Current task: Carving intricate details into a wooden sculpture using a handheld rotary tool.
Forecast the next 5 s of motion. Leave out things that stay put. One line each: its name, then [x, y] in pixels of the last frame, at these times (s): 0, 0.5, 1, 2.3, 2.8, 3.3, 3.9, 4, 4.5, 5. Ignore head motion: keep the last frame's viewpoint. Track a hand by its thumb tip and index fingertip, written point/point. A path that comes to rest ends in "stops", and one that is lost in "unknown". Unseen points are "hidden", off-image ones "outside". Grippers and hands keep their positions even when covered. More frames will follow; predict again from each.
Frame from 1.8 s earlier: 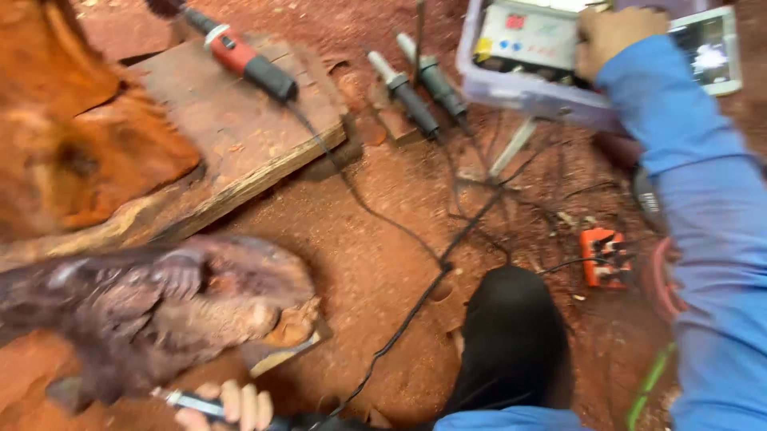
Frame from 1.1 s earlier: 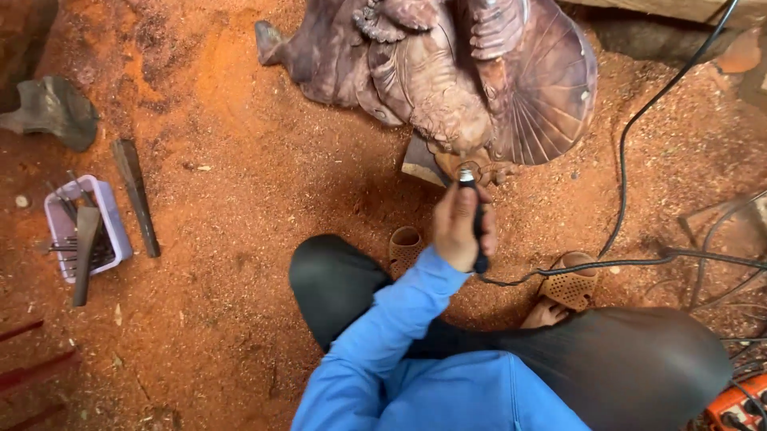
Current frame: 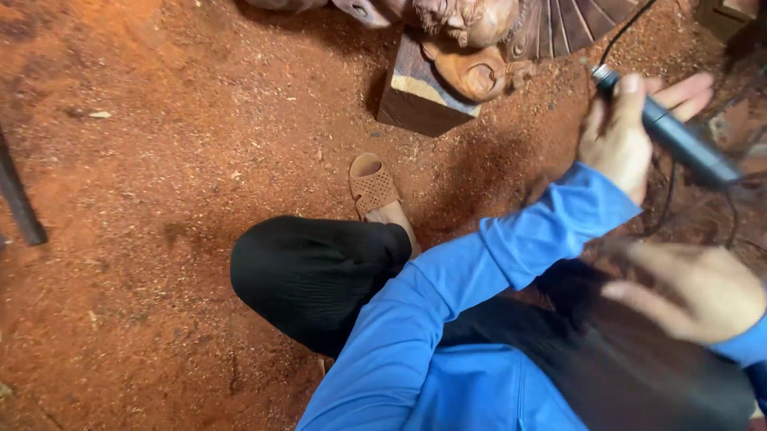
black corded rotary carving tool: [665, 129] [598, 139] [564, 139] [509, 140] [509, 138] [509, 140] [509, 144] [508, 145] [510, 146] [508, 139]
left hand: [622, 79]/[649, 85] [546, 98]/[584, 96] [535, 110]/[563, 91] [504, 114]/[509, 124] [502, 106]/[507, 116] [501, 112]/[505, 125] [502, 112]/[505, 129] [500, 114]/[503, 131] [502, 117]/[505, 130] [501, 107]/[507, 117]
right hand: [626, 290]/[624, 244] [596, 167]/[614, 112] [540, 149]/[566, 105] [513, 151]/[521, 104] stops

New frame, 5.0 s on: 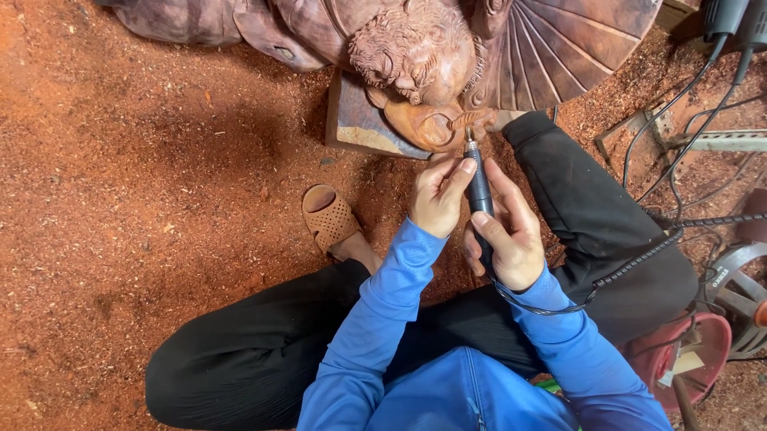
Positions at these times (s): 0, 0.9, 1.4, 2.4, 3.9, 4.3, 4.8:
black corded rotary carving tool: [481, 201] [470, 202] [480, 201] [487, 206] [494, 207] [544, 172] [542, 172]
left hand: [472, 164]/[478, 172] [470, 164]/[477, 176] [474, 167]/[481, 173] [473, 171]/[480, 187] [486, 168]/[498, 174] [504, 154]/[514, 148] [501, 151]/[509, 143]
right hand: [481, 217]/[491, 164] [468, 215]/[488, 162] [478, 217]/[491, 164] [485, 218]/[490, 166] [487, 230]/[505, 170] [550, 200]/[526, 149] [545, 195]/[522, 146]

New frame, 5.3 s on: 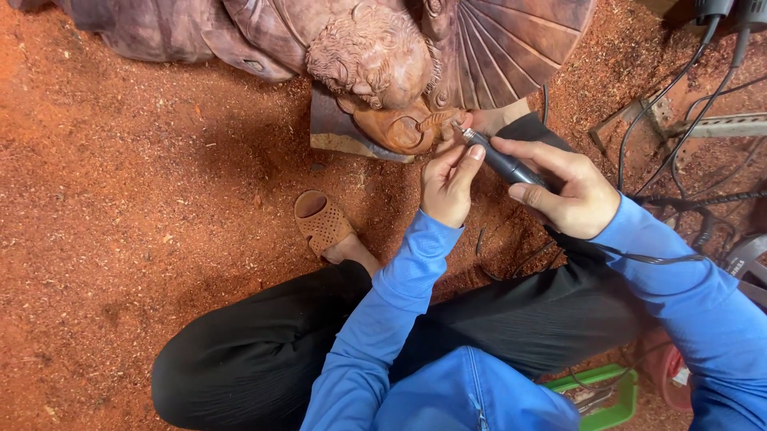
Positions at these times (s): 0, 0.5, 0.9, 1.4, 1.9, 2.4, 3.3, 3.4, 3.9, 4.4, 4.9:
black corded rotary carving tool: [515, 170] [514, 174] [510, 172] [513, 169] [516, 171] [524, 173] [522, 162] [520, 161] [514, 174] [505, 180] [506, 182]
left hand: [479, 151]/[489, 149] [488, 150]/[477, 139] [481, 146]/[478, 141] [484, 144]/[482, 140] [483, 144]/[480, 136] [507, 131]/[508, 130] [490, 121]/[483, 118] [491, 120]/[484, 119] [495, 125]/[489, 124] [494, 132]/[489, 128] [496, 136]/[490, 131]
right hand: [515, 187]/[499, 142] [505, 194]/[502, 146] [506, 191]/[501, 144] [506, 190]/[503, 143] [507, 190]/[503, 142] [526, 192]/[529, 131] [532, 176]/[521, 120] [530, 175]/[519, 120] [517, 187]/[512, 132] [506, 196]/[510, 138] [506, 200]/[507, 140]

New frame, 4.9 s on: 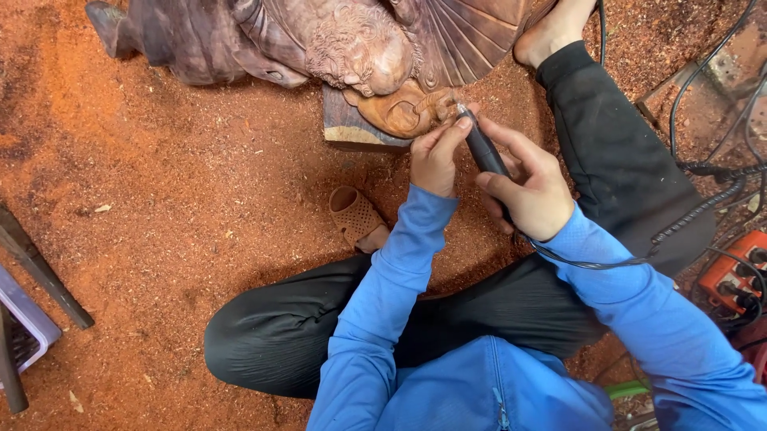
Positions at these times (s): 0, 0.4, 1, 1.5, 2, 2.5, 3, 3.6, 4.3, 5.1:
black corded rotary carving tool: [490, 160] [512, 147] [514, 141] [500, 163] [485, 161] [481, 164] [483, 166] [483, 165] [499, 166] [509, 161]
left hand: [476, 117]/[476, 113] [470, 135]/[481, 119] [473, 127]/[481, 114] [480, 119]/[481, 113] [475, 114]/[476, 112] [471, 116]/[473, 112] [470, 118]/[472, 113] [469, 122]/[471, 110] [472, 128]/[476, 116] [490, 118]/[496, 115]
right hand: [488, 178]/[482, 119] [519, 174]/[489, 127] [522, 167]/[490, 118] [497, 177]/[495, 112] [482, 177]/[485, 117] [479, 181]/[482, 121] [480, 183]/[481, 122] [482, 186]/[480, 123] [502, 184]/[485, 127] [508, 179]/[501, 115]

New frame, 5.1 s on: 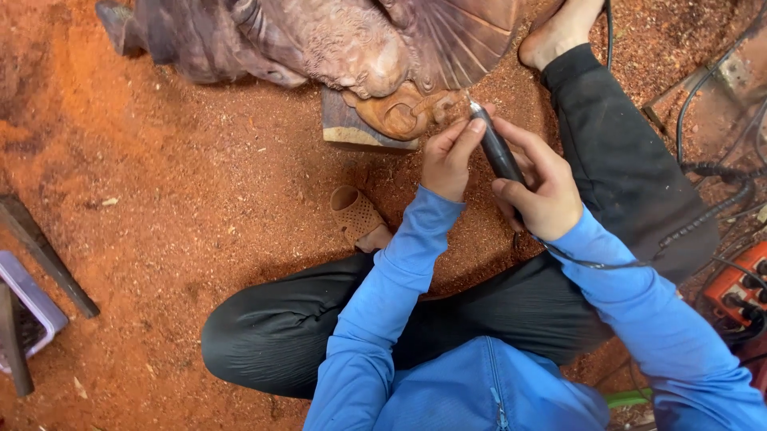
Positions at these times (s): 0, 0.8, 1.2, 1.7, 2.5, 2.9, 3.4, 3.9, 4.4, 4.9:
black corded rotary carving tool: [503, 163] [412, 175] [437, 163] [428, 140] [428, 142] [427, 143] [432, 144] [445, 136] [444, 132] [444, 130]
left hand: [486, 118]/[492, 116] [377, 139]/[404, 132] [416, 140]/[432, 129] [411, 121]/[427, 112] [419, 122]/[431, 116] [416, 120]/[438, 111] [420, 124]/[437, 111] [430, 123]/[450, 108] [425, 120]/[444, 106] [425, 121]/[442, 109]
right hand: [502, 181]/[497, 116] [428, 194]/[405, 156] [422, 188]/[424, 154] [412, 153]/[406, 134] [408, 152]/[402, 134] [404, 153]/[399, 135] [412, 157]/[409, 137] [423, 152]/[425, 132] [423, 151]/[431, 127] [424, 147]/[430, 125]

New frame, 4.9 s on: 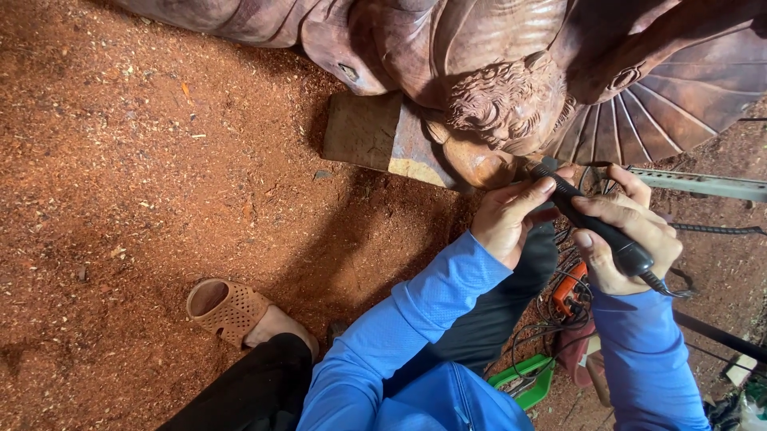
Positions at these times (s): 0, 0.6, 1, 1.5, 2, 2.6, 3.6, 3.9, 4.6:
black corded rotary carving tool: [594, 218] [599, 202] [605, 204] [605, 209] [610, 211] [617, 208] [608, 208] [602, 212] [573, 218]
left hand: [545, 185]/[562, 176] [538, 178]/[549, 178] [543, 178]/[552, 179] [548, 179]/[555, 184] [559, 182]/[565, 183] [564, 185]/[566, 187] [554, 182]/[560, 183] [552, 182]/[564, 172] [531, 177]/[552, 172]
right hand: [573, 232]/[582, 207] [582, 209]/[586, 183] [588, 209]/[592, 184] [594, 220]/[595, 192] [606, 226]/[606, 198] [622, 224]/[615, 196] [605, 226]/[603, 196] [590, 227]/[594, 199] [552, 230]/[558, 207]

